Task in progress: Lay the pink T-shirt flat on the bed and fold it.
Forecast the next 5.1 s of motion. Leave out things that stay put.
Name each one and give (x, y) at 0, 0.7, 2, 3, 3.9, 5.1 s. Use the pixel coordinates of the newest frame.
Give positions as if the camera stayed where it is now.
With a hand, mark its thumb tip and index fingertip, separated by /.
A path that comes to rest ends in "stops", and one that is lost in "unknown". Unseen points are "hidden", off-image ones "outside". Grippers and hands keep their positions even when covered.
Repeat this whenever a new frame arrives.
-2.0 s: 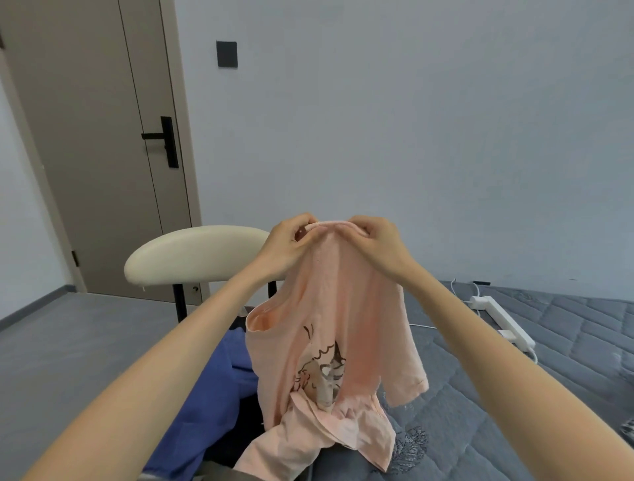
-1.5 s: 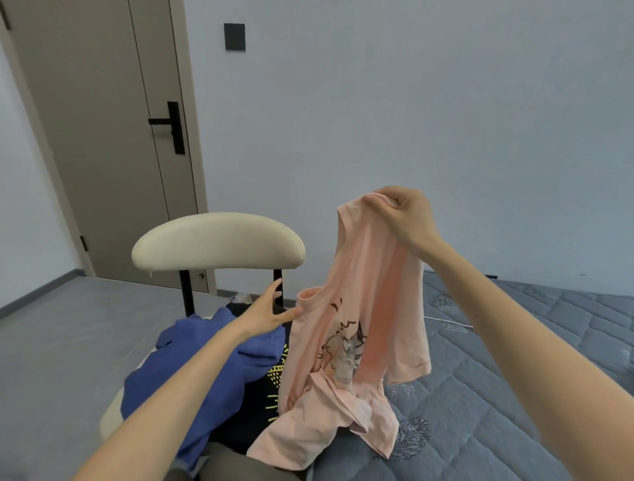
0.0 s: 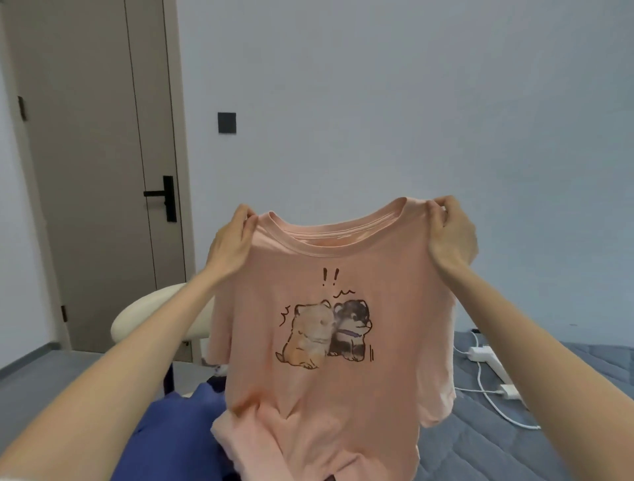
pink T-shirt with dog print: (329, 362) (386, 323) (416, 427) (406, 461) outside outside
left hand: (254, 215)/(252, 225) (287, 77)/(279, 96) (375, 285)/(358, 299) (376, 376)/(379, 359) (379, 474)/(384, 448) outside
right hand: (439, 201)/(430, 209) outside/(588, 12) (499, 296)/(497, 301) (438, 382)/(435, 369) outside outside

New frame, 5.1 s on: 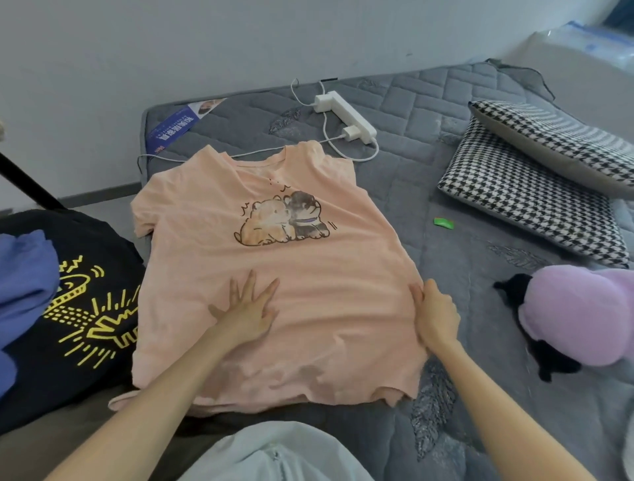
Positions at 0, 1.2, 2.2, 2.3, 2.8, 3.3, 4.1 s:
pink T-shirt with dog print: (280, 278) (288, 302) (301, 306) (300, 308) (296, 310) (295, 292) (282, 258)
left hand: (278, 306)/(277, 278) (276, 385)/(269, 328) (154, 428)/(148, 435) (151, 429)/(148, 435) (141, 448)/(135, 423) (209, 316)/(205, 289) (281, 241)/(236, 209)
right hand: (417, 284)/(426, 301) (458, 335)/(461, 334) (184, 477)/(177, 452) (182, 462)/(176, 450) (186, 472)/(179, 467) (267, 304)/(258, 286) (366, 179)/(365, 173)

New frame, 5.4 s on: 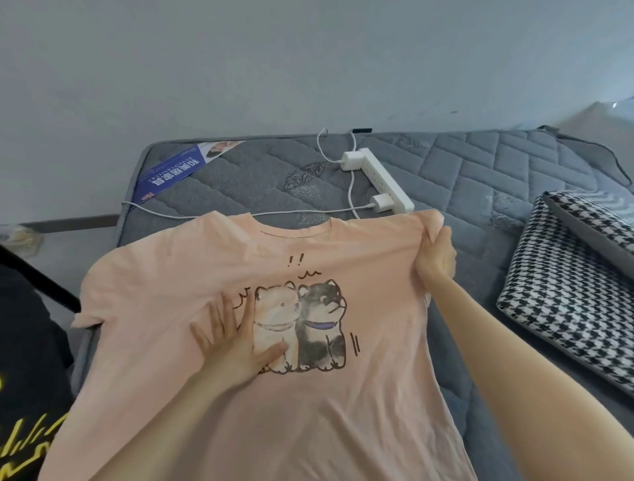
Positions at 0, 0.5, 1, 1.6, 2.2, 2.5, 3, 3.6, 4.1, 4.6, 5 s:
pink T-shirt with dog print: (272, 372) (266, 369) (268, 371) (263, 371) (273, 363) (276, 364) (282, 350) (284, 332) (283, 332) (282, 346) (281, 346)
left hand: (288, 340)/(247, 288) (327, 352)/(295, 298) (325, 355)/(298, 300) (342, 345)/(317, 293) (348, 331)/(324, 291) (294, 279)/(287, 252) (233, 225)/(236, 211) (215, 205)/(214, 206) (217, 217)/(210, 213) (108, 247)/(110, 236) (82, 261)/(107, 285)
right hand: (434, 233)/(434, 243) (394, 252)/(395, 254) (345, 267)/(358, 255) (422, 231)/(424, 235) (476, 273)/(480, 249) (390, 249)/(384, 242) (348, 233)/(350, 228) (349, 207)/(349, 213) (346, 214)/(353, 208) (259, 255)/(249, 239) (175, 273)/(185, 243)

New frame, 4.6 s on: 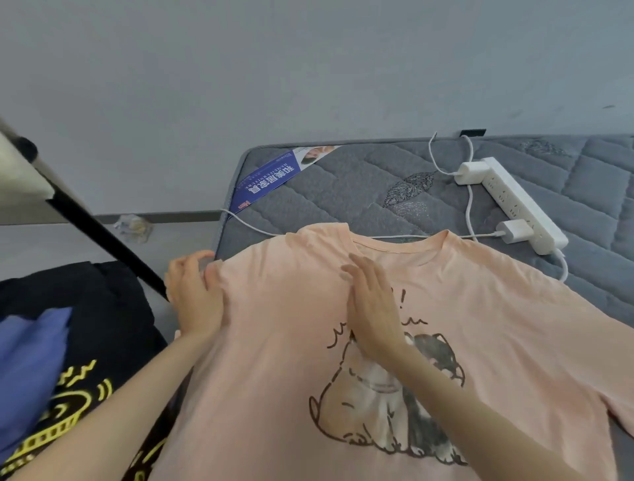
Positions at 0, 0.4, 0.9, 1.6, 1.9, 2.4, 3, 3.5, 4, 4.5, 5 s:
pink T-shirt with dog print: (381, 407) (373, 403) (355, 402) (369, 389) (356, 386) (364, 396) (365, 412) (347, 405) (345, 423) (366, 434) (370, 432)
left hand: (208, 264)/(210, 251) (184, 273)/(202, 298) (154, 266)/(159, 267) (199, 273)/(196, 287) (168, 269)/(176, 262) (191, 305)/(192, 308) (182, 305)/(166, 310) (195, 284)/(196, 307) (207, 257)/(196, 228) (232, 359)/(242, 308) (213, 345)/(225, 339)
right hand: (360, 288)/(349, 267) (266, 296)/(279, 262) (264, 295)/(275, 262) (260, 271)/(274, 244) (258, 265)/(276, 239) (265, 274)/(271, 245) (242, 311)/(246, 278) (246, 307)/(260, 271) (303, 285)/(297, 270) (326, 284)/(321, 287) (324, 295)/(329, 302)

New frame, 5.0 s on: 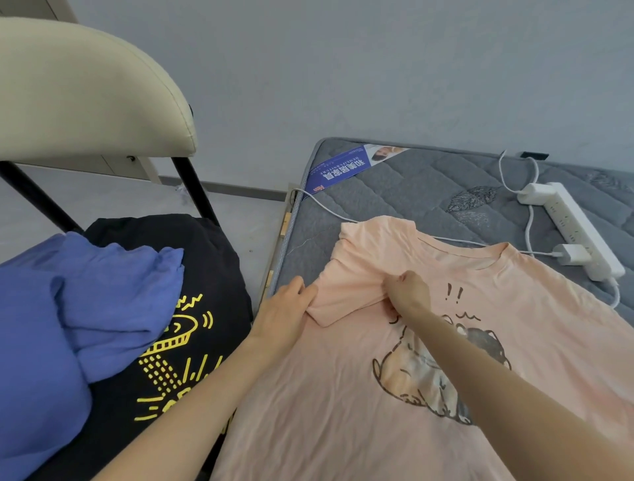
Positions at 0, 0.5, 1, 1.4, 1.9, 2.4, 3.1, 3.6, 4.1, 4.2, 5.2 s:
pink T-shirt with dog print: (426, 397) (422, 393) (417, 374) (415, 378) (420, 394) (434, 415) (416, 411) (413, 400) (424, 403) (426, 406) (423, 401)
left hand: (299, 301)/(308, 298) (302, 305)/(306, 301) (297, 304)/(299, 303) (292, 313)/(297, 303) (328, 324)/(327, 287) (342, 308)/(353, 280) (523, 429)/(533, 387) (498, 420)/(501, 372) (479, 382)/(487, 352) (483, 375)/(489, 349) (505, 332)/(500, 324)
right hand: (390, 279)/(394, 286) (340, 230)/(342, 239) (333, 216)/(340, 226) (339, 208)/(341, 216) (337, 258)/(331, 236) (419, 264)/(412, 248) outside outside (578, 398)/(565, 363) (589, 418)/(576, 374) (622, 447)/(617, 428)

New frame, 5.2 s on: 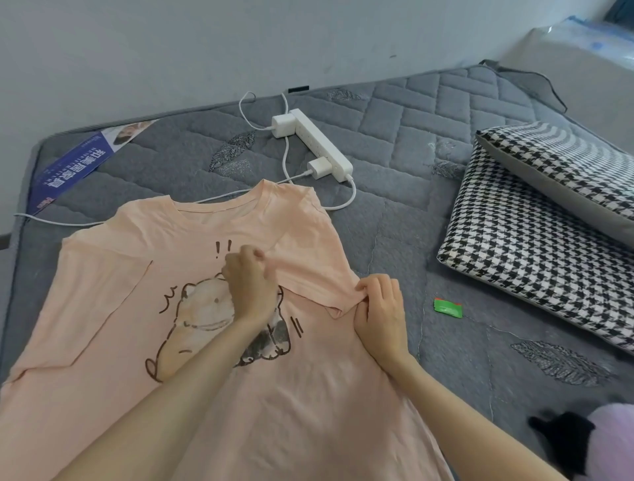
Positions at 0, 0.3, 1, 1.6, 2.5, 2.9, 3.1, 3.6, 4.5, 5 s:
pink T-shirt with dog print: (213, 367) (214, 371) (212, 375) (210, 375) (219, 362) (219, 359) (218, 358) (216, 361) (231, 397) (231, 397)
left hand: (268, 262)/(263, 257) (334, 308)/(347, 306) (340, 320)/(329, 322) (339, 315)/(335, 324) (261, 263)/(260, 270) (254, 264)/(254, 267) (250, 264)/(253, 267) (245, 262)/(246, 269) (195, 356)/(189, 316) outside/(101, 441)
right hand: (370, 303)/(360, 292) (370, 302)/(362, 291) (371, 299)/(364, 295) (372, 300)/(365, 296) (308, 255)/(310, 228) (316, 205)/(306, 195) (309, 196)/(308, 198) (304, 240)/(297, 221) (271, 324)/(269, 289) (182, 438)/(189, 380)

